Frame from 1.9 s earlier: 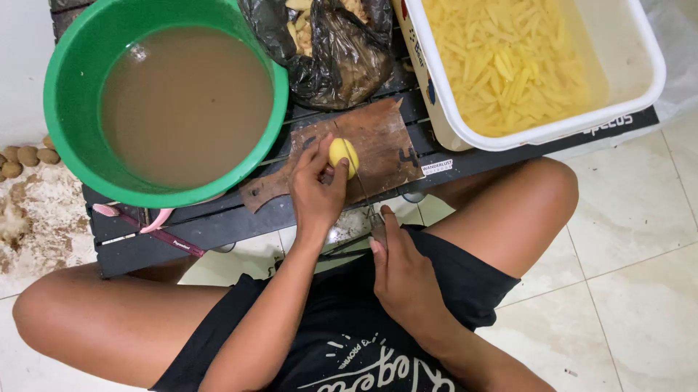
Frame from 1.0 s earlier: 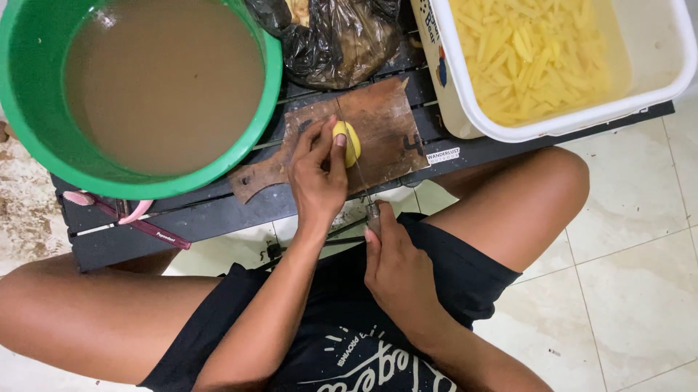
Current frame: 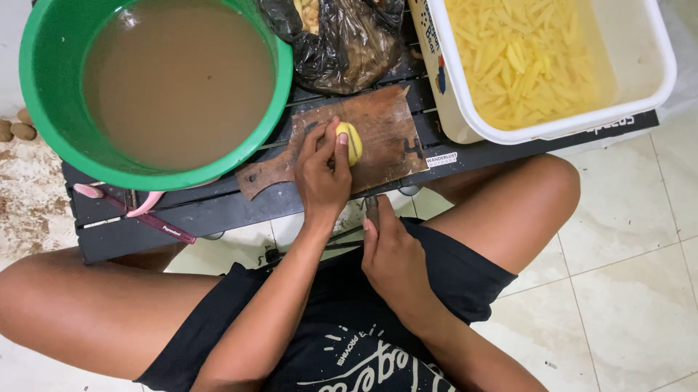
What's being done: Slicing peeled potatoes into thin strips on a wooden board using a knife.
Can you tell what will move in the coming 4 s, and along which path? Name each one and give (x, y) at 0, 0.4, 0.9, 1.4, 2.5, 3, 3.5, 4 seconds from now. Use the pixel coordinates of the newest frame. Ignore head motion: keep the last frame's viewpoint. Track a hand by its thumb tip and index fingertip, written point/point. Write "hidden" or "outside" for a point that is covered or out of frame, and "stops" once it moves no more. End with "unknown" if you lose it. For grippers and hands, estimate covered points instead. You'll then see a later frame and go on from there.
kitchen knife: (363, 180) (360, 159) (363, 181) (364, 183) (373, 185) (372, 185) (369, 192) (367, 190)
right hand: (368, 224)/(380, 195) (360, 201)/(374, 175) (367, 226)/(376, 199) (368, 230)/(385, 203) (380, 227)/(388, 202) (378, 238)/(391, 207) (375, 240)/(387, 208) (371, 239)/(386, 207)

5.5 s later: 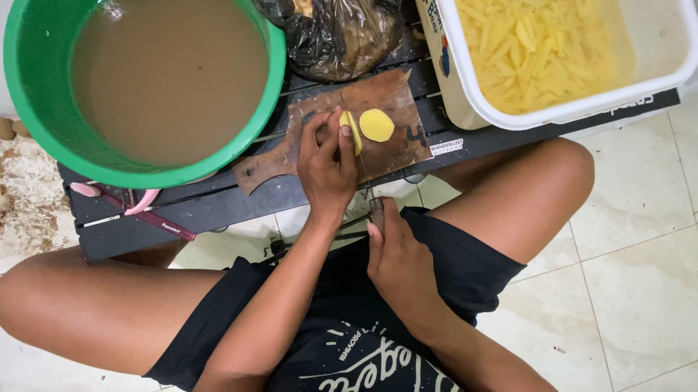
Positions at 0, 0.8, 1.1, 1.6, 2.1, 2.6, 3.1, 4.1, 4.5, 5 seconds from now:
kitchen knife: (368, 181) (367, 180) (365, 180) (366, 166) (371, 191) (367, 179) (380, 178) (370, 182) stops
right hand: (371, 228)/(387, 198) (372, 229)/(383, 201) (366, 224)/(381, 197) (367, 205)/(379, 179) (371, 232)/(383, 207) (376, 215)/(382, 191) (386, 221)/(392, 195) (377, 232)/(386, 201) (371, 232)/(382, 201) (371, 229)/(383, 199)

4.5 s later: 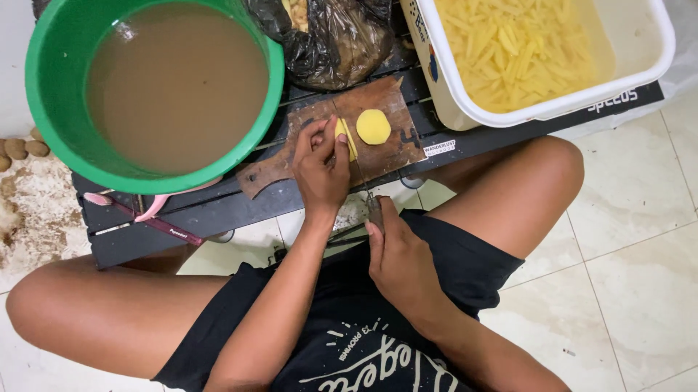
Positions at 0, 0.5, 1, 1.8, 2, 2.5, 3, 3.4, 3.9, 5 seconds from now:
kitchen knife: (364, 181) (364, 181) (361, 171) (360, 169) (360, 169) (357, 157) (355, 159) (355, 156) (357, 156) (363, 185)
right hand: (369, 226)/(380, 197) (369, 224)/(381, 196) (365, 213)/(376, 189) (362, 211)/(375, 188) (363, 211)/(375, 186) (361, 197)/(370, 172) (359, 197)/(369, 174) (356, 195)/(372, 174) (360, 196)/(378, 183) (367, 228)/(385, 215)

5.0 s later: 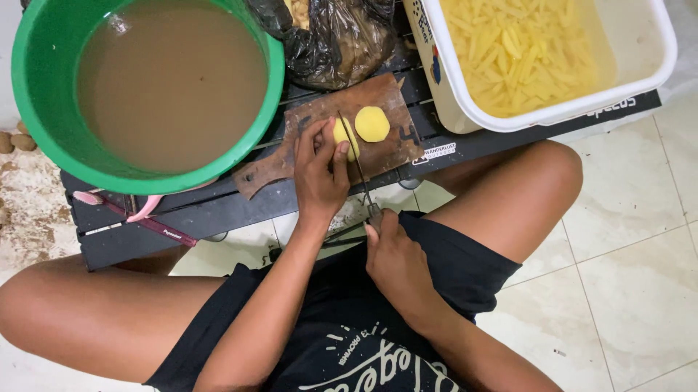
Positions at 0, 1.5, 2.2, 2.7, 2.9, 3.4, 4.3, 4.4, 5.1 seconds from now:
kitchen knife: (364, 186) (356, 164) (365, 171) (361, 178) (362, 182) stops
left hand: (347, 143)/(338, 120) (346, 149)/(332, 117) (341, 147)/(333, 124) (341, 146)/(332, 125) (339, 146)/(333, 126) stops
right hand: (368, 229)/(386, 216) (368, 196)/(372, 178) (377, 209)/(380, 194) (370, 223)/(379, 200) (370, 227)/(381, 202) (372, 237)/(386, 208) stops

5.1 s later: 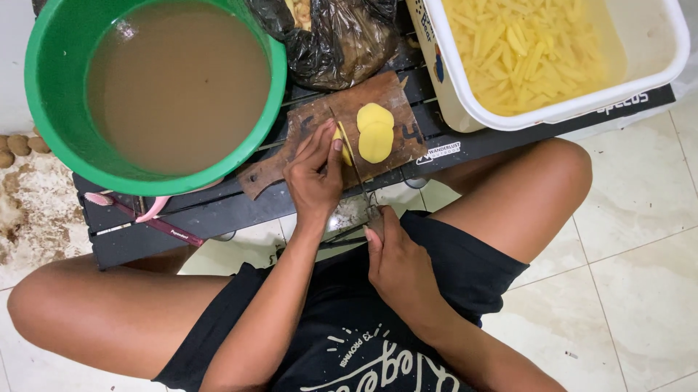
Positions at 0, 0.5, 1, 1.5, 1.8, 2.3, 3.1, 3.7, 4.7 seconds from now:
kitchen knife: (361, 185) (359, 182) (355, 168) (353, 168) (355, 185) (363, 194) (351, 171) (366, 195) (363, 185)
right hand: (369, 235)/(387, 207) (364, 226)/(381, 201) (358, 206)/(375, 183) (358, 210)/(369, 184) (361, 234)/(372, 205) (368, 241)/(380, 215) (355, 202)/(370, 182) (376, 245)/(385, 225) (370, 233)/(379, 207)

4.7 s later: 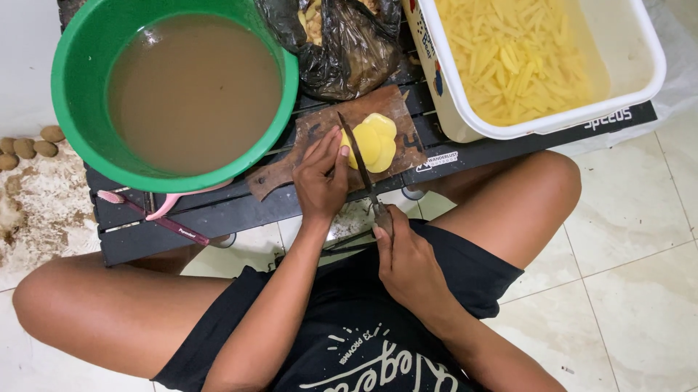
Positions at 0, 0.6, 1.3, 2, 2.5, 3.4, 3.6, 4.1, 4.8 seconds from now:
kitchen knife: (369, 185) (367, 187) (361, 182) (359, 176) (357, 172) (355, 177) (356, 176) (395, 158) (425, 161)
peeled yellow potato: (347, 147) (347, 149) (344, 148) (342, 143) (344, 144) (344, 145) (344, 144) (353, 146) (359, 136)
left hand: (348, 148)/(343, 132) (347, 148)/(343, 132) (345, 147)/(341, 129) (341, 149)/(337, 125) (344, 151)/(338, 130) (348, 153)/(338, 130) (350, 154)/(339, 131) (369, 156)/(348, 130) (388, 153)/(375, 116)
right hand: (375, 229)/(383, 207) (371, 231)/(383, 208) (367, 225)/(379, 202) (364, 218)/(377, 196) (364, 210)/(376, 191) (358, 201)/(373, 185) (361, 200)/(371, 185) (399, 190)/(399, 179) (437, 191)/(426, 181)

